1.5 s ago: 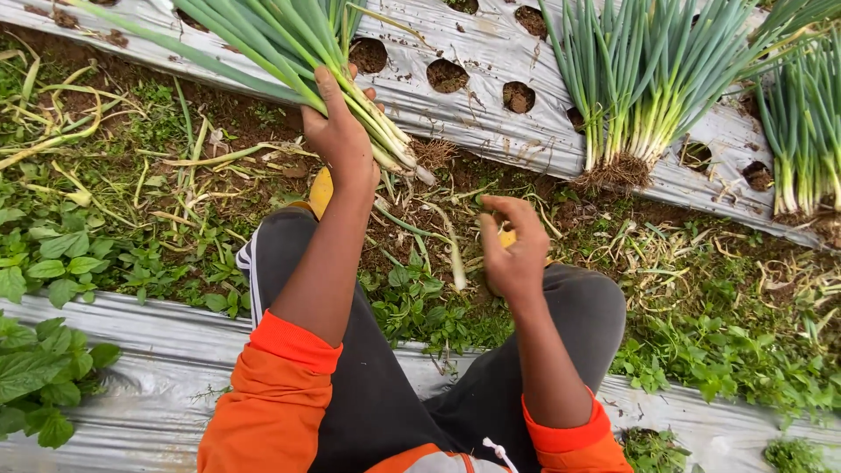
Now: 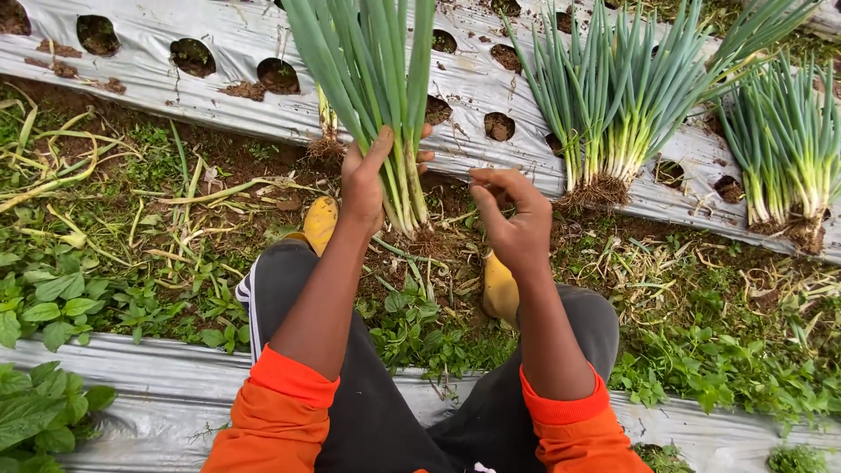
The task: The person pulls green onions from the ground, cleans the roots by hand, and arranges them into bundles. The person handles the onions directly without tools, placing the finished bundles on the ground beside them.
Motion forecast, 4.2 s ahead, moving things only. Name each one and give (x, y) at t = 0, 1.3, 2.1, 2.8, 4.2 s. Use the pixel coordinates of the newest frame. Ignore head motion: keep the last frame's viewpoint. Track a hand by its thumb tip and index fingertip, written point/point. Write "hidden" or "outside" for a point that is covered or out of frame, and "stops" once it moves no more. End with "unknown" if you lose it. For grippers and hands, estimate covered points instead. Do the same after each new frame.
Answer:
bunch of green onions: (374, 105) (418, 122) (373, 118) (323, 112) (311, 112)
left hand: (387, 127)/(399, 117) (429, 135)/(444, 150) (366, 123)/(405, 130) (314, 118)/(359, 114) (339, 125)/(356, 140)
right hand: (477, 188)/(474, 177) (445, 202)/(445, 202) (465, 214)/(468, 214) (520, 197)/(518, 190) (459, 213)/(456, 218)

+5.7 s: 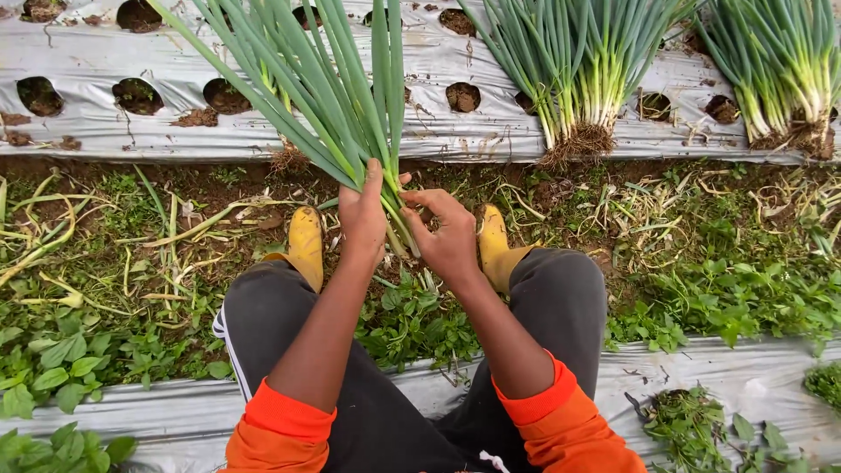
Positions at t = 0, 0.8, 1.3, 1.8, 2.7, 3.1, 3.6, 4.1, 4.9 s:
bunch of green onions: (348, 131) (329, 123) (322, 121) (313, 122) (361, 140) (364, 145) (344, 142) (339, 143) (346, 149)
left hand: (374, 164)/(373, 163) (365, 168)/(368, 170) (369, 163)/(367, 171) (370, 168)/(369, 170) (401, 181)/(380, 174) (413, 190)/(383, 174) (393, 175)/(358, 174) (385, 174)/(356, 173) (398, 172)/(366, 177)
right hand: (403, 209)/(400, 196) (419, 215)/(430, 228) (481, 207)/(480, 202) (461, 216)/(451, 199) (414, 215)/(418, 197) (417, 207)/(419, 205) (425, 213)/(432, 213) (438, 208)/(431, 207) (417, 215)/(413, 206)

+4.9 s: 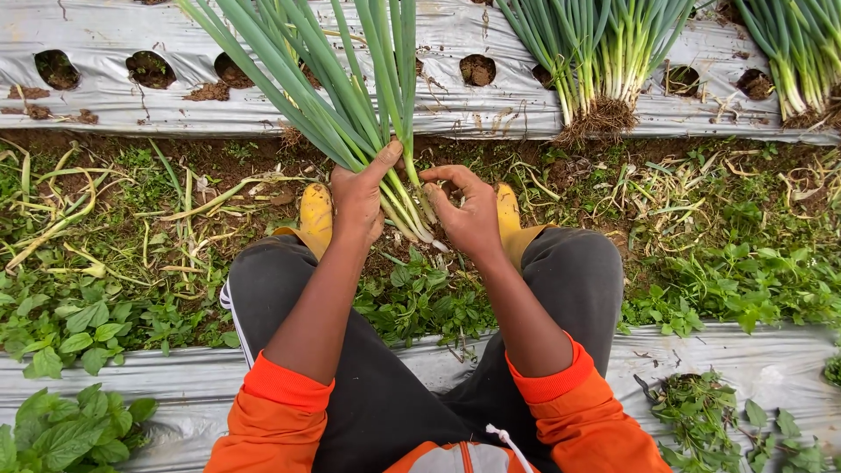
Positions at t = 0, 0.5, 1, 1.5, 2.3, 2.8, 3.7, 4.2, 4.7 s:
left hand: (407, 140)/(376, 146) (406, 139)/(353, 165) (418, 146)/(374, 163) (392, 143)/(364, 165) (407, 129)/(370, 143) (412, 126)/(362, 147) (401, 137)/(372, 147) (378, 145)/(363, 144) (378, 154)/(358, 150)
right hand: (427, 186)/(423, 176) (413, 190)/(406, 186) (414, 197)/(409, 197) (446, 182)/(441, 184) (473, 184)/(461, 173) (418, 203)/(405, 189) (427, 197)/(421, 200) (442, 184)/(432, 180) (408, 196)/(409, 199)

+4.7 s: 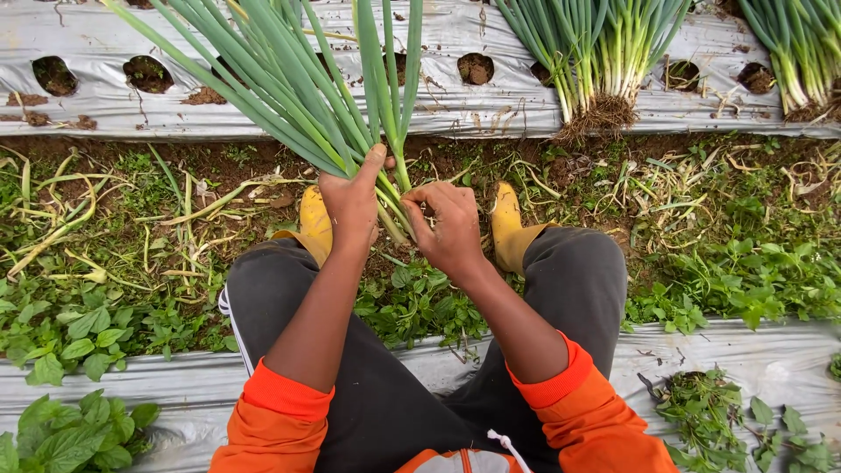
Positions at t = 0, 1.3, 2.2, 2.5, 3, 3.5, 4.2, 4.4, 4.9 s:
bunch of green onions: (344, 118) (360, 106) (397, 119) (397, 121) (398, 129) (349, 140) (357, 142) (338, 141) (314, 135)
left hand: (375, 159)/(355, 155) (385, 158)/(376, 144) (435, 192)/(415, 172) (420, 192)/(403, 165) (423, 203)/(415, 172) (405, 161)/(399, 151) (390, 155)/(412, 144) (357, 147)/(393, 136) (314, 146)/(379, 122)
right hand: (406, 201)/(407, 204) (430, 217)/(428, 180) (442, 198)/(443, 187) (442, 200)/(444, 189) (440, 200)/(449, 191) (431, 211)/(427, 207) (421, 214)/(422, 215) (450, 201)/(451, 205) (475, 186)/(479, 187)

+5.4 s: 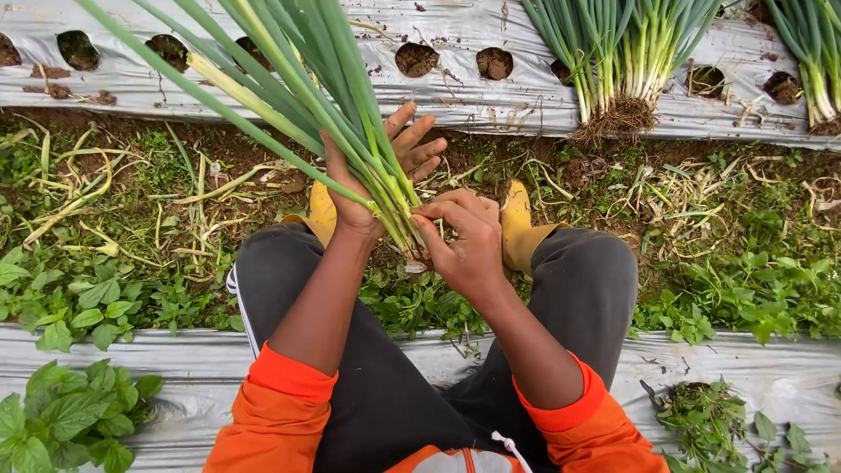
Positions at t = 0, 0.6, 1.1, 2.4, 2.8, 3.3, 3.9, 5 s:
bunch of green onions: (335, 121) (304, 126) (322, 122) (292, 87) (315, 92) (329, 109) (326, 105) (285, 101)
left hand: (318, 136)/(412, 106) (275, 129)/(367, 96) (299, 131)/(394, 110) (325, 128)/(381, 117) (342, 127)/(393, 116) (351, 119)/(393, 110) (354, 124)/(397, 111) (308, 117)/(363, 107)
right hand: (416, 217)/(416, 215) (422, 228)/(418, 200) (437, 209)/(431, 207) (412, 173)/(408, 177) (415, 189)/(411, 192) (417, 184)/(413, 190) (405, 181)/(404, 183) (501, 218)/(495, 225)

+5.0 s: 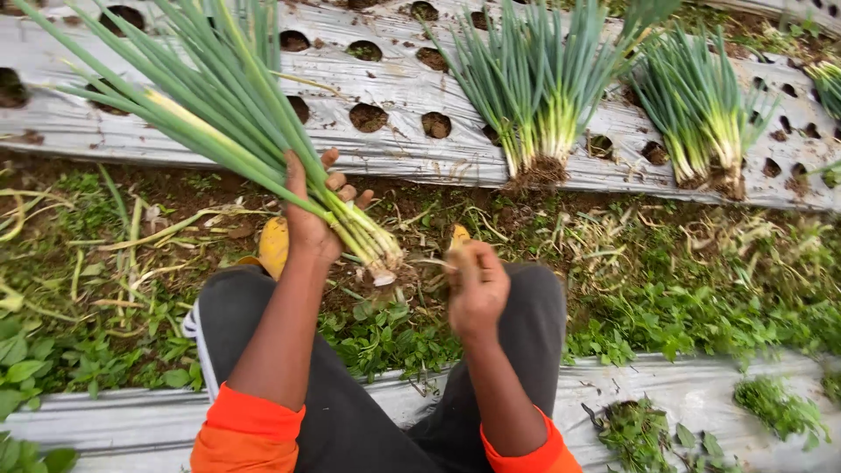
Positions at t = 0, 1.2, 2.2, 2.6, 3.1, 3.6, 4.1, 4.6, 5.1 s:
bunch of green onions: (263, 145) (298, 157) (314, 161) (302, 161) (288, 161) (292, 157) (313, 160) (277, 151) (270, 140)
left hand: (286, 159)/(335, 153) (311, 160)/(350, 152) (324, 156)/(355, 169) (312, 157)/(346, 162) (295, 155)/(337, 163) (298, 155)/(329, 166) (297, 161)/(355, 175) (296, 159)/(333, 163) (300, 154)/(331, 162)
right hand: (461, 250)/(457, 256) (377, 233)/(374, 223) (380, 224)/(380, 212) (385, 240)/(387, 239) (415, 272)/(420, 270) (402, 291)/(409, 292) (416, 257)/(422, 257) (430, 262)/(430, 269) (394, 261)/(391, 252)

